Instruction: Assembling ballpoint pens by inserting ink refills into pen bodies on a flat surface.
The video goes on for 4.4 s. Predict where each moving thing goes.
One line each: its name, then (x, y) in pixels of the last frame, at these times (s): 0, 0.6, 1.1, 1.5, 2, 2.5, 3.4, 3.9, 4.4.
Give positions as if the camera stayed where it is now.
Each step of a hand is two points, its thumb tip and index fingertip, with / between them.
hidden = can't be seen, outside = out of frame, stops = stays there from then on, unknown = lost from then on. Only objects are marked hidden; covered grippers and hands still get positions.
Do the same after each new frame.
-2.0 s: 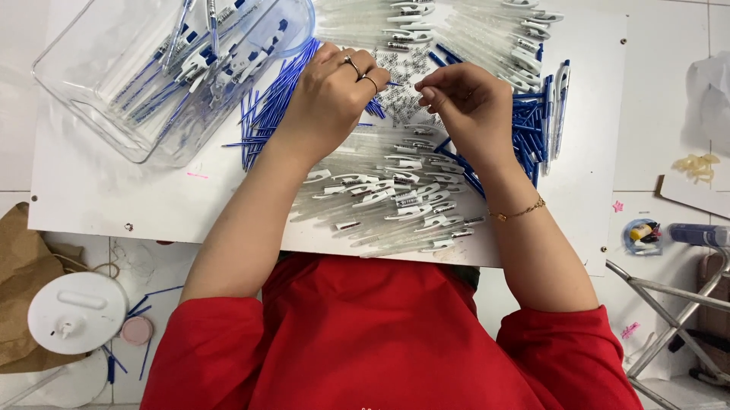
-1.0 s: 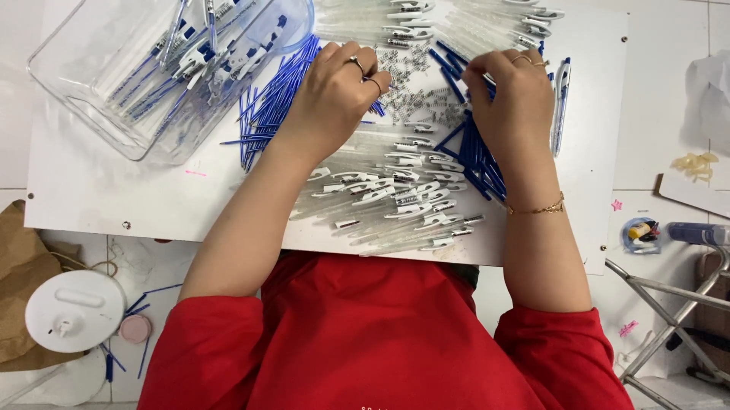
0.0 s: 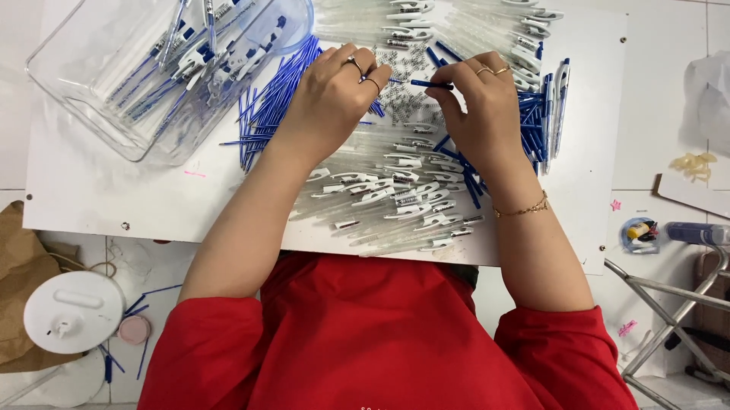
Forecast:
thin blue ink refill: (392, 80) (347, 57) (332, 54) (344, 57) (347, 59) (376, 77) (418, 30) (428, 42) (424, 54)
dark blue pen tube: (431, 84) (397, 103) (394, 111) (393, 111) (392, 109) (400, 108) (456, 72) (466, 66) (470, 78)
clear pen barrel with white clip: hidden hidden hidden hidden hidden hidden hidden (317, 13) (344, 47)
left hand: (363, 79)/(382, 69) (341, 35)/(344, 37) (310, 24)/(315, 25) (330, 32)/(331, 32) (329, 31)/(330, 32) (376, 62)/(378, 59) (378, 134)/(368, 127) (289, 13)/(283, 14) (310, 37)/(308, 40)
right hand: (431, 87)/(435, 82) (398, 117)/(397, 98) (394, 123)/(392, 105) (392, 124)/(390, 106) (394, 123)/(394, 106) (397, 119)/(398, 103) (449, 73)/(451, 64) (465, 63)/(462, 58) (467, 65)/(460, 63)

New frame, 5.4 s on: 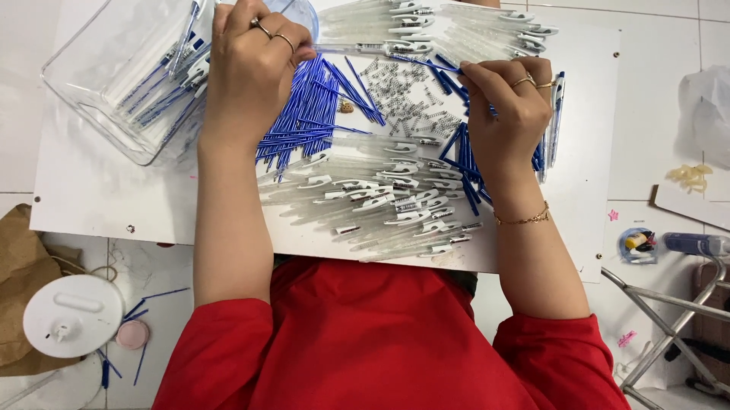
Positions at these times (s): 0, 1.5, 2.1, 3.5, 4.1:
thin blue ink refill: (424, 63) (402, 102) hidden hidden hidden
dark blue pen tube: (470, 80) (433, 106) hidden hidden hidden
clear pen barrel with white clip: (346, 48) (402, 102) hidden hidden hidden
left hand: (311, 42)/(310, 39) (392, 94)/(386, 96) (163, 2)/(158, 5) (339, 84)/(356, 74) (342, 88)/(359, 78)
right hand: (467, 67)/(461, 66) (416, 146)/(429, 99) (431, 95)/(460, 31) (420, 115)/(416, 108) (413, 120)/(412, 118)

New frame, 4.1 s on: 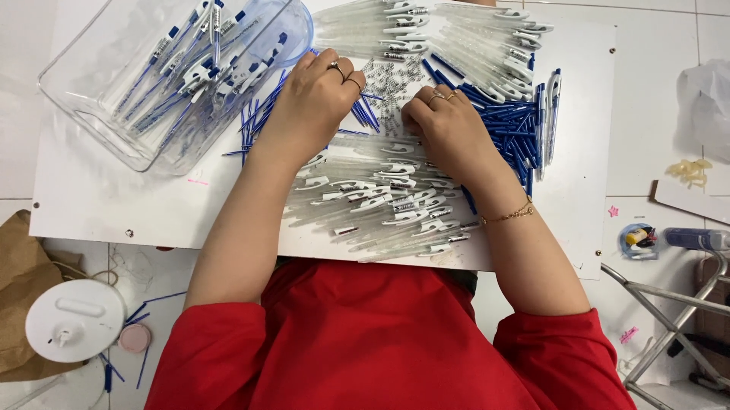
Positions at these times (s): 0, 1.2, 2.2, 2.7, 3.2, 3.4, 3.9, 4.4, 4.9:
thin blue ink refill: hidden hidden (381, 95) (387, 98) (395, 105) (369, 77) (368, 73) (389, 87) (386, 110)
small metal spring: hidden (421, 102) (409, 95) (406, 99) (403, 107) (382, 76) (380, 71) (402, 83) hidden
clear pen barrel with white clip: hidden hidden hidden hidden hidden hidden hidden (477, 64) (453, 75)
left hand: (340, 91)/(357, 81) (335, 94)/(356, 82) (353, 92)/(369, 89) (363, 95)/(377, 90) (376, 103)/(386, 97) (346, 75)/(358, 73) (343, 72)/(355, 73) (379, 84)/(380, 85) (407, 121)/(395, 47)
right hand: (411, 121)/(410, 120) (423, 102)/(429, 68) (419, 99)/(422, 89) (414, 105)/(420, 92) (401, 120)/(412, 76) (412, 121)/(413, 100) (416, 145)/(418, 138) (466, 68)/(464, 61) (438, 86)/(441, 75)

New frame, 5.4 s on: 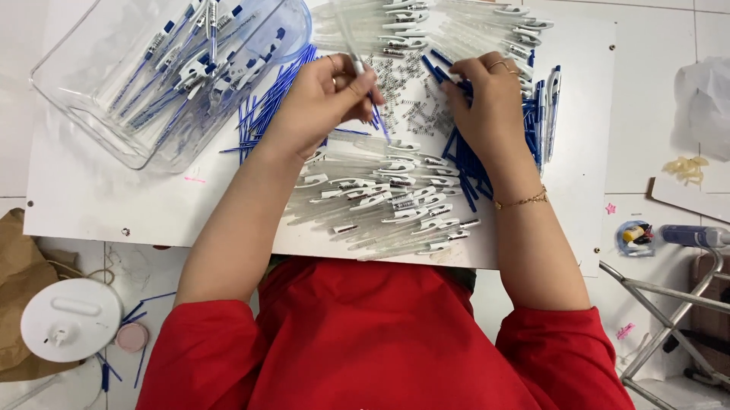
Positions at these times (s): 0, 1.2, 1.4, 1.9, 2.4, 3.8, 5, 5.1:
thin blue ink refill: (376, 112) (359, 59) (361, 56) (371, 57) (372, 57) (355, 83) hidden hidden
clear pen barrel with white clip: (355, 57) (274, 31) (272, 30) (280, 26) (281, 25) (355, 83) hidden hidden
dark blue pen tube: hidden (446, 64) (445, 63) (427, 78) (428, 75) (420, 113) hidden hidden
left hand: (373, 79)/(376, 82) (316, 37)/(339, 45) (313, 34)/(337, 42) (320, 36)/(347, 38) (321, 34)/(349, 41) (409, 110)/(420, 103) (306, 52)/(311, 38) (321, 92)/(320, 81)
right hand: (449, 87)/(453, 71) (451, 76)/(459, 66) (452, 80)/(446, 62) (432, 90)/(428, 77) (433, 84)/(429, 74) (418, 113)/(437, 103) (415, 121)/(414, 99) (414, 122)/(412, 101)

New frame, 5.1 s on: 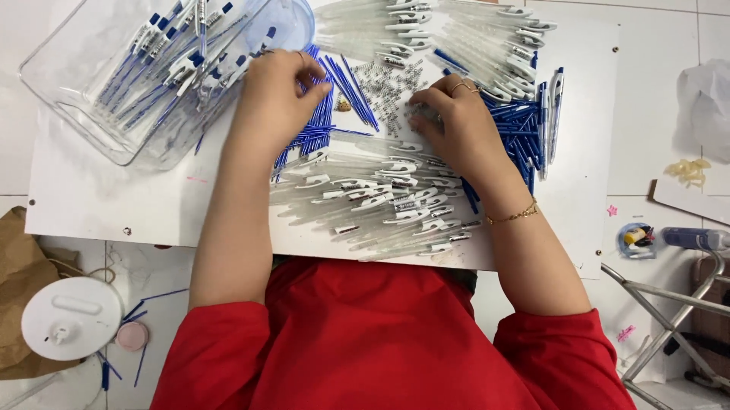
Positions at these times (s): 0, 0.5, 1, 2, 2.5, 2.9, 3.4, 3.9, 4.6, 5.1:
thin blue ink refill: hidden hidden hidden (361, 55) (364, 57) (379, 71) (377, 59) (380, 59) (341, 34) (337, 33)
small metal spring: hidden hidden (413, 105) (404, 104) (405, 100) (411, 96) (397, 110) (390, 112) (370, 64) (366, 61)
clear pen barrel with white clip: hidden hidden hidden hidden hidden hidden hidden hidden (435, 101) (418, 109)
left hand: (322, 92)/(321, 80) (335, 95)/(318, 98) (329, 94)/(323, 100) (350, 45)/(349, 46) (353, 47)/(351, 48) (379, 74)/(373, 63) (396, 95)/(390, 91) (392, 93)/(387, 98) (356, 49)/(353, 53) (350, 42)/(351, 48)
right hand: (415, 122)/(413, 101) (424, 106)/(420, 101) (417, 102)/(423, 96) (410, 113)/(417, 105) (411, 109)/(420, 102) (414, 108)/(425, 98) (424, 87)/(430, 74) (461, 87)/(469, 73) (431, 105)/(444, 103) (410, 112)/(427, 124)

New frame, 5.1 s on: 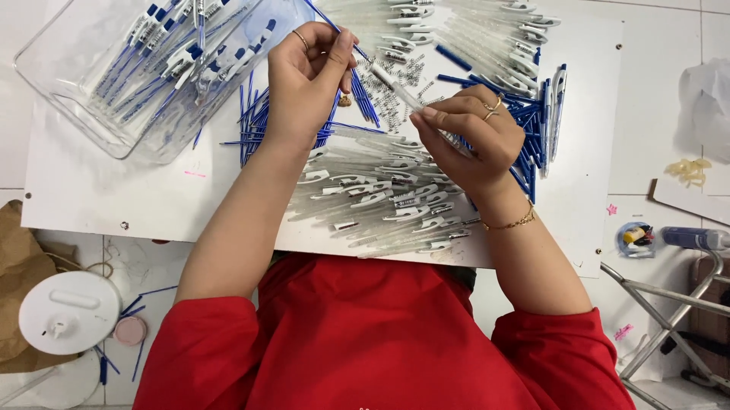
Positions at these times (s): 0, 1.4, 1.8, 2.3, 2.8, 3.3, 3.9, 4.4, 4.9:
thin blue ink refill: (339, 31) (358, 37) (389, 49) (396, 66) (395, 73) (394, 72) (394, 71) (396, 72) (397, 82)
clear pen barrel with white clip: (420, 108) (336, 120) (325, 82) (295, 97) (292, 94) (291, 96) (290, 97) (289, 97) (295, 100)
dark blue pen tube: hidden hidden hidden (470, 59) (479, 54) (482, 55) (471, 65) (473, 65) (453, 75)
left hand: (352, 40)/(353, 46) (351, 58)/(360, 68) (358, 74)/(372, 63) (360, 89)/(373, 79) (361, 88)/(370, 80) (364, 89)/(369, 76) (361, 88)/(367, 76) (360, 89)/(368, 73) (372, 100)/(378, 83)
right hand: (412, 111)/(429, 123) (467, 74)/(466, 63) (461, 81)/(459, 78) (476, 61)/(472, 49) (472, 60)/(480, 51) (486, 57)/(484, 48) (472, 61)/(473, 56) (468, 62)/(473, 58) (445, 74)/(452, 68)

